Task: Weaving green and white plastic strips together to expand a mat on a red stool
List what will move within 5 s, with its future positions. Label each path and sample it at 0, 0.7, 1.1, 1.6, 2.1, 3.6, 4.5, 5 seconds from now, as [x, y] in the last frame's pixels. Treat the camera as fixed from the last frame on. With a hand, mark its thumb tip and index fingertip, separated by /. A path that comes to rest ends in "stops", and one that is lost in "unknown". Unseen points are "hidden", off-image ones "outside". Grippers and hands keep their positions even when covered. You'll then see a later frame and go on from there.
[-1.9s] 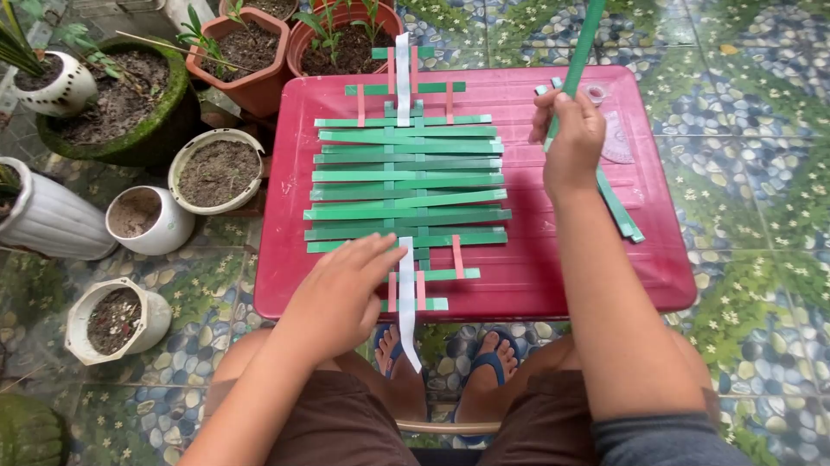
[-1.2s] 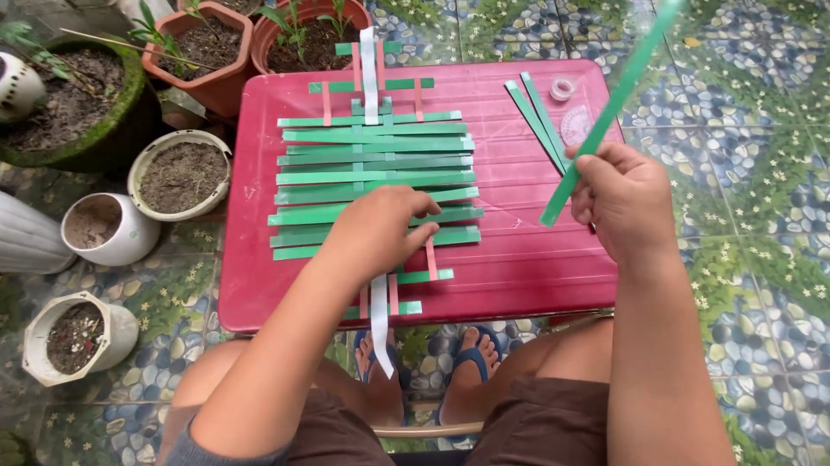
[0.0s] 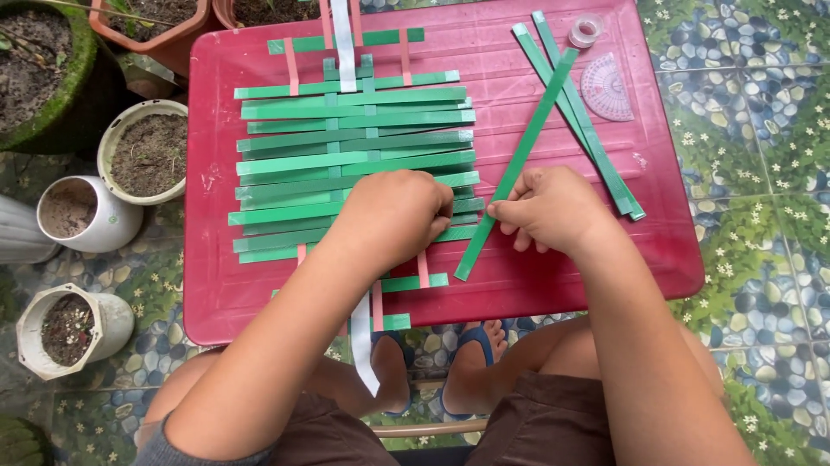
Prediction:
green plastic strip: [517, 163] [509, 163] [510, 165] [506, 161] [504, 163] [497, 161] [497, 175] [509, 173]
left hand: [439, 216]/[434, 221] [437, 207]/[437, 220] [438, 211]/[440, 219] [446, 214]/[442, 220] [431, 209]/[433, 219] [438, 243]/[441, 222] stops
right hand: [496, 214]/[506, 215] [495, 214]/[503, 213] [496, 214]/[503, 214] [495, 212]/[502, 212] [495, 212]/[501, 212] [490, 209]/[495, 204] [494, 229]/[520, 205] [543, 275]/[552, 254]

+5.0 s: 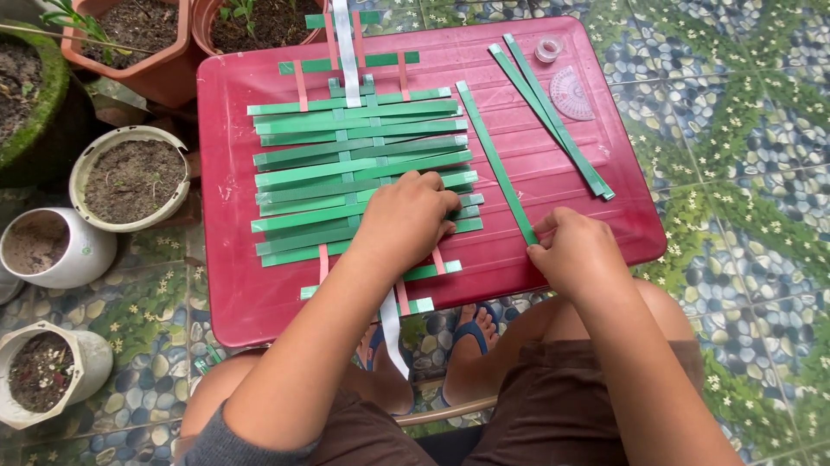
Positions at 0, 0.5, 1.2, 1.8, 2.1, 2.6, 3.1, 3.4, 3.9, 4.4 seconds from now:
green plastic strip: [498, 168] [514, 178] [476, 239] [487, 239] [483, 240] [478, 242] stops
left hand: [447, 228]/[450, 214] [444, 228]/[449, 215] [443, 209]/[440, 214] [444, 212]/[445, 212] [449, 220]/[449, 212] [452, 215]/[454, 216] [451, 218]/[455, 210] [450, 223]/[451, 215] [427, 194]/[430, 199] [420, 187]/[432, 193]
right hand: [536, 253]/[541, 235] [535, 264]/[536, 263] [466, 299]/[448, 319] [475, 292]/[453, 317] [472, 293]/[450, 318] [468, 294]/[445, 324] stops

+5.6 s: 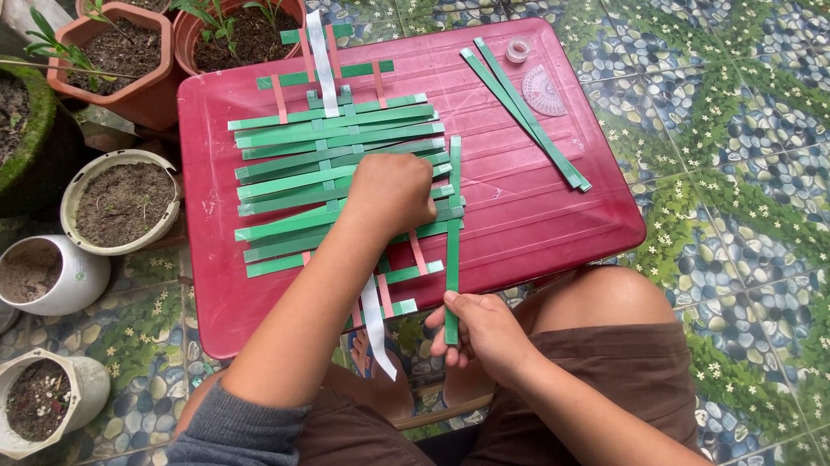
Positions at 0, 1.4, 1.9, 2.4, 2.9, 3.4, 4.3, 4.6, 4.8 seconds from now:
left hand: [422, 199]/[414, 190] [419, 204]/[418, 200] [415, 171]/[412, 179] [413, 179]/[411, 173] [414, 180]/[407, 175] [418, 175]/[426, 174] [405, 157]/[401, 162] [392, 152]/[392, 157] [398, 157]/[395, 157]

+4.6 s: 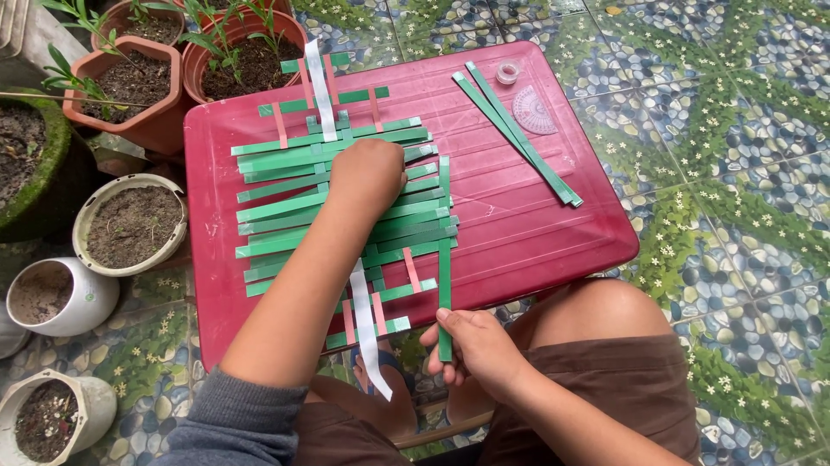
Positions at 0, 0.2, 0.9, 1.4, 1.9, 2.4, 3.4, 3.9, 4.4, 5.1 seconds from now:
left hand: [387, 172]/[388, 177] [393, 177]/[390, 177] [401, 181]/[393, 172] [400, 174]/[408, 164] [405, 184]/[407, 183] [405, 162]/[410, 152] [384, 155]/[389, 155] [374, 156]/[375, 157] [376, 155]/[381, 155] [391, 167]/[383, 161]

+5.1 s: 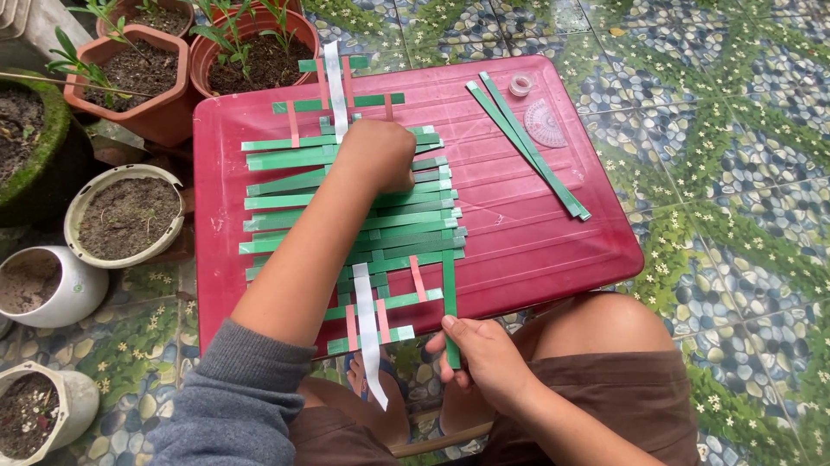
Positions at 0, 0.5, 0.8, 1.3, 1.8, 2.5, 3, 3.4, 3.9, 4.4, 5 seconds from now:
green plastic strip: [447, 261] [448, 260] [445, 256] [447, 256] [448, 255] [447, 253] [445, 247] [447, 241] [447, 239] [444, 235] [447, 224]
left hand: [402, 171]/[394, 165] [399, 168]/[395, 164] [401, 155]/[402, 152] [404, 164]/[414, 163] [404, 144]/[406, 149] [403, 152]/[396, 150] [403, 153]/[404, 142] [417, 160]/[414, 142] [417, 160]/[417, 148] [416, 139]/[410, 129] [416, 139]/[411, 127]
right hand: [445, 316]/[429, 351] [452, 337]/[429, 358] [444, 330]/[426, 361] [444, 326]/[429, 352] [445, 323]/[427, 350] [443, 321]/[425, 347] [447, 312]/[438, 343] [452, 324]/[441, 340] [453, 314]/[447, 339] [451, 323]/[473, 364] [454, 323]/[450, 279]

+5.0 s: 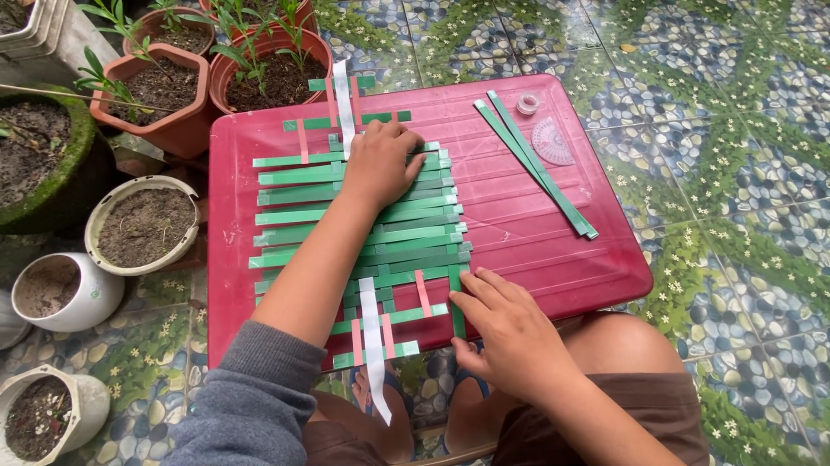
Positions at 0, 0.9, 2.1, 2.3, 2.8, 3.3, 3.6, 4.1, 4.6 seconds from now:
left hand: [423, 156]/[419, 145] [411, 141]/[412, 143] [414, 146]/[411, 140] [420, 149]/[415, 145] [429, 150]/[421, 137] [429, 149]/[422, 137] [429, 150]/[422, 136] [424, 150]/[423, 142] [314, 213]/[275, 184]
right hand: [457, 340]/[454, 296] [464, 337]/[455, 295] [464, 334]/[455, 296] [464, 335]/[456, 296] [463, 335]/[456, 295] [465, 330]/[456, 307] [469, 329]/[460, 312] [461, 308]/[459, 299] [458, 315]/[461, 289]

